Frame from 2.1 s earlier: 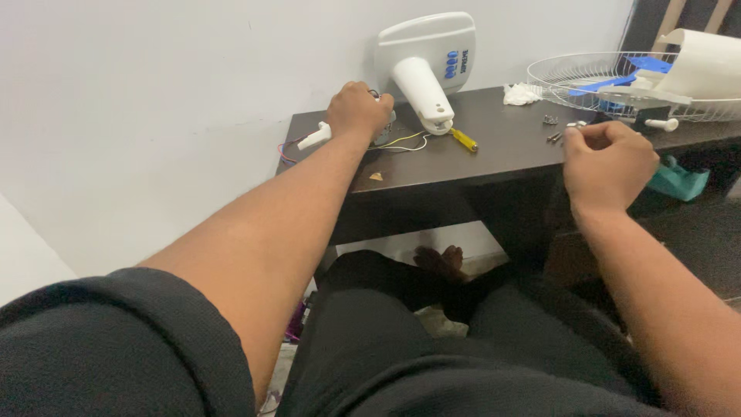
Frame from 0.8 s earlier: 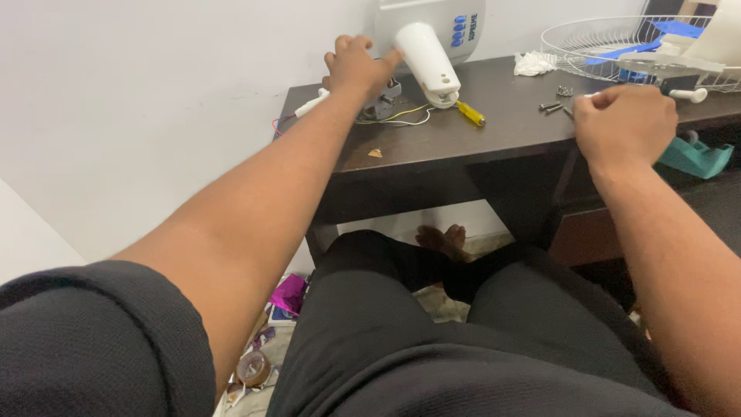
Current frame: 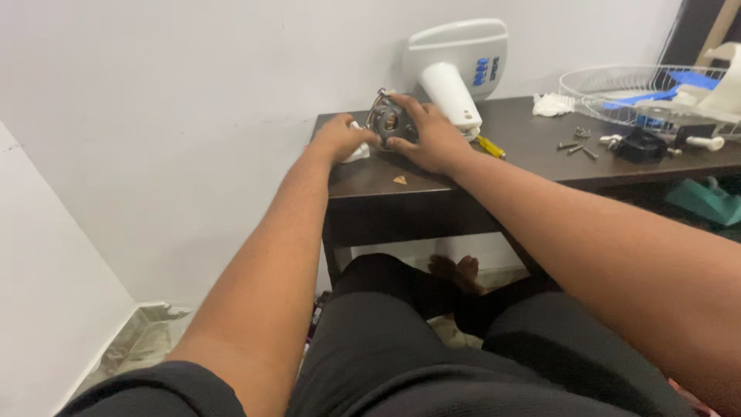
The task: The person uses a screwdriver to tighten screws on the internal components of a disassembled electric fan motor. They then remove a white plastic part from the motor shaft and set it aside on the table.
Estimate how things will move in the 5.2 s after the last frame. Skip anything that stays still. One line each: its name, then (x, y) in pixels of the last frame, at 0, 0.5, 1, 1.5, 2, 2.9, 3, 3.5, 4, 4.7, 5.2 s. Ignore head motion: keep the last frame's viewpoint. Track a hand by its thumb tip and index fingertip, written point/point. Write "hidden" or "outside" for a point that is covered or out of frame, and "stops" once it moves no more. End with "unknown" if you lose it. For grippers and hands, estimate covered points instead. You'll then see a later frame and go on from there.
metal fan motor with wires: (393, 122) (397, 119) (396, 123) (395, 122) (398, 122) (400, 125) (399, 127) (400, 121) (400, 123) (399, 105) (398, 113)
white plastic pivot bracket: (358, 146) (356, 121) (354, 119) (358, 126) (365, 153) (363, 156) (363, 155) (366, 157) (365, 156) (365, 148) (367, 140)
left hand: (379, 141)/(355, 122) (381, 141)/(351, 115) (375, 131)/(353, 138) (377, 144)/(359, 113) (385, 142)/(371, 131) (376, 136)/(368, 124) (375, 133)/(369, 123) (390, 127)/(376, 131) (380, 138)/(371, 123) (377, 126)/(377, 111) (375, 118)/(381, 114)
right hand: (389, 147)/(394, 94) (393, 136)/(413, 96) (393, 142)/(410, 99) (391, 145)/(408, 100) (397, 142)/(412, 99) (400, 147)/(413, 101) (400, 148)/(413, 101) (400, 143)/(412, 100) (399, 146)/(410, 97) (407, 138)/(416, 94) (403, 148)/(409, 83)

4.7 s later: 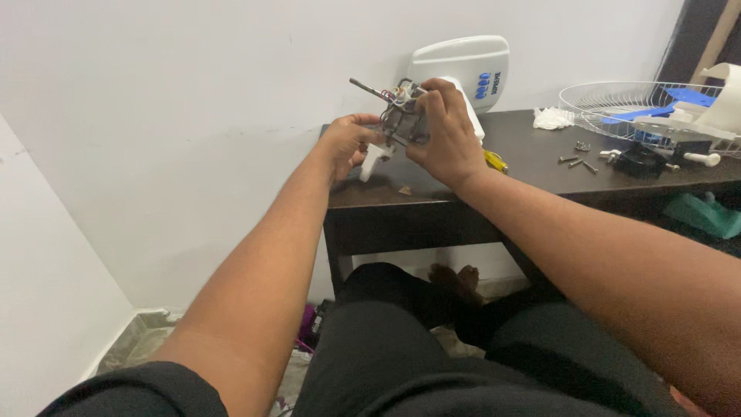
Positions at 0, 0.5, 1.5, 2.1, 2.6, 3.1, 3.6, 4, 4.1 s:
metal fan motor with wires: (405, 117) (404, 125) (410, 114) (407, 118) (414, 115) (436, 91) (483, 147) (515, 217) (518, 222)
white plastic pivot bracket: (373, 160) (376, 152) (366, 147) (367, 154) (373, 146) (390, 161) (412, 180) (444, 271) (450, 288)
left hand: (382, 137)/(381, 122) (380, 129)/(386, 125) (374, 108)/(388, 103) (364, 106)/(369, 107) (340, 65)/(345, 49) (391, 130)/(435, 122) (456, 148)/(418, 106) (524, 224)/(488, 197) (524, 227)/(492, 205)
right hand: (411, 149)/(421, 106) (408, 159)/(415, 95) (401, 140)/(428, 81) (402, 145)/(422, 92) (404, 138)/(436, 91) (426, 121)/(461, 95) (505, 153)/(525, 147) (549, 205)/(509, 196) (549, 211)/(513, 201)

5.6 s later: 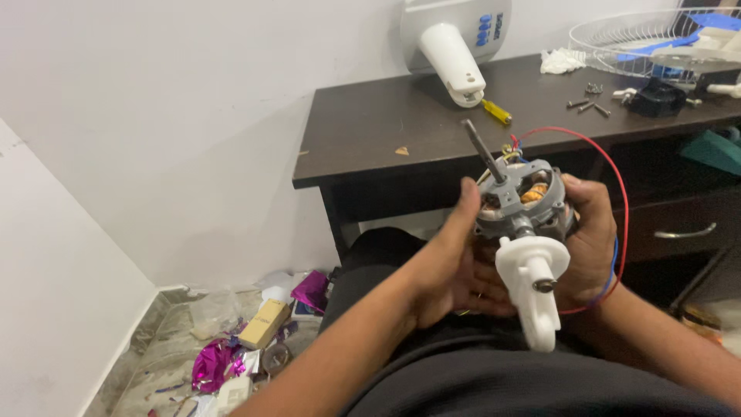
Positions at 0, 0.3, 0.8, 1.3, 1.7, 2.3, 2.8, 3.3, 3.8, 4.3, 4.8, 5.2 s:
metal fan motor with wires: (524, 199) (515, 188) (443, 211) (449, 221) (446, 220) (444, 221) (447, 223) stops
white plastic pivot bracket: (534, 284) (520, 292) (467, 288) (474, 288) (469, 289) (475, 290) (477, 294) (482, 296) (479, 294) (481, 295) (483, 298) (486, 301)
left hand: (468, 173)/(532, 247) (463, 181)/(538, 198) (410, 205)/(472, 211) (441, 211)/(456, 217) (440, 210)/(456, 218) (444, 214)/(453, 217) (448, 216)/(454, 214) (448, 217)/(452, 216) (443, 215)/(451, 217) (447, 218)/(454, 219) stops
right hand: (572, 177)/(527, 185) (569, 143)/(516, 142) (506, 204)/(486, 217) (470, 252)/(491, 277) (473, 250)/(462, 275) (471, 255)/(460, 272) (471, 260)/(464, 274) (470, 262)/(468, 269) (474, 258)/(461, 275) (470, 264)/(459, 282) (472, 259)/(467, 277) (464, 268)/(472, 279)

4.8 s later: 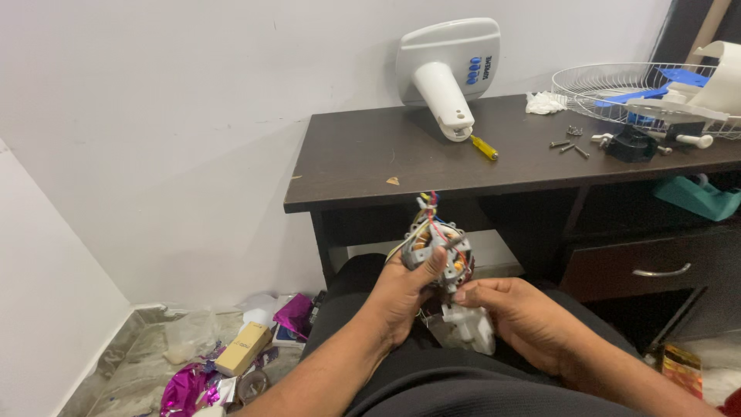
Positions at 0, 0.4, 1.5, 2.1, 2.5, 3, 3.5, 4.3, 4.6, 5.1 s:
white plastic pivot bracket: (470, 327) (473, 329) (472, 322) (471, 320) (467, 323) (468, 324) (469, 320) (469, 317) (456, 320) (470, 329)
left hand: (441, 250)/(447, 249) (442, 249)/(450, 247) (440, 247)/(445, 246) (440, 245)/(444, 246) (441, 247)/(444, 244) (442, 248)/(443, 245) (440, 245)/(442, 243) (432, 242)/(439, 239) (415, 247)/(449, 243) (423, 241)/(440, 239)
right hand: (460, 288)/(455, 304) (452, 295)/(460, 306) (455, 289)/(454, 301) (455, 289)/(451, 300) (442, 296)/(451, 305) (443, 297)/(453, 306) (452, 293)/(451, 301) (457, 287)/(444, 296) (452, 287)/(427, 299) (448, 310)/(455, 307)

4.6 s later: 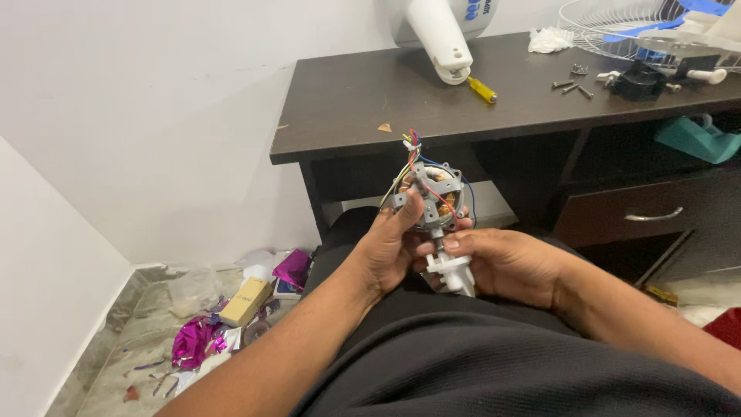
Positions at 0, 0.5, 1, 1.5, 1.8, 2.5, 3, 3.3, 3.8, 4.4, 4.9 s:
white plastic pivot bracket: (453, 272) (468, 281) (533, 210) (566, 235) (553, 258) (584, 252) (605, 252) (543, 75) (523, 53) (513, 61) (520, 57)
left hand: (409, 197)/(446, 195) (419, 192)/(438, 192) (405, 183)/(436, 196) (408, 185)/(438, 199) (412, 186)/(439, 200) (413, 184)/(444, 204) (405, 181)/(444, 202) (387, 174)/(450, 200) (370, 172)/(453, 199) stops
right hand: (449, 239)/(424, 253) (445, 263)/(452, 259) (544, 174)/(511, 182) (535, 216)/(555, 210) (514, 251)/(544, 254) (542, 251)/(571, 241) (597, 275)/(603, 238) (553, 81)/(575, 66) (526, 51)/(543, 51) (497, 62)/(536, 51) (526, 68)/(523, 73)

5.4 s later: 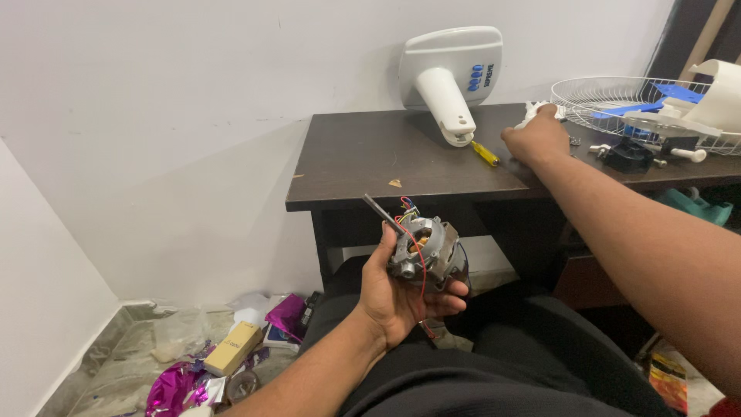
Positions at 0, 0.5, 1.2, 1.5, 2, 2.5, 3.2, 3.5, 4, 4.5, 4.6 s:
metal fan motor with wires: (427, 250) (420, 247) (414, 245) (414, 244) (414, 245) (417, 245) (414, 244) (416, 248) (443, 263) (481, 253) (491, 254)
white plastic pivot bracket: (528, 117) (540, 114) (543, 115) (546, 116) (547, 118) (549, 117) (553, 128) stops
left hand: (380, 225)/(453, 257) (363, 223)/(446, 258) (359, 220)/(437, 254) (361, 219)/(438, 254) (360, 218)/(438, 252) (360, 219)/(440, 253) (361, 218)/(438, 253) (366, 215)/(446, 260) (389, 225)/(463, 268) (401, 225)/(464, 289) (399, 224)/(461, 285)
right hand: (507, 135)/(542, 117) (496, 141)/(509, 143) (496, 141)/(516, 137) (496, 140)/(521, 142) (491, 142)/(516, 146) (494, 138)/(520, 142) (479, 236)/(475, 222) (455, 262)/(458, 217) (429, 310)/(444, 229) (462, 298)/(485, 229) (470, 297)/(495, 235)

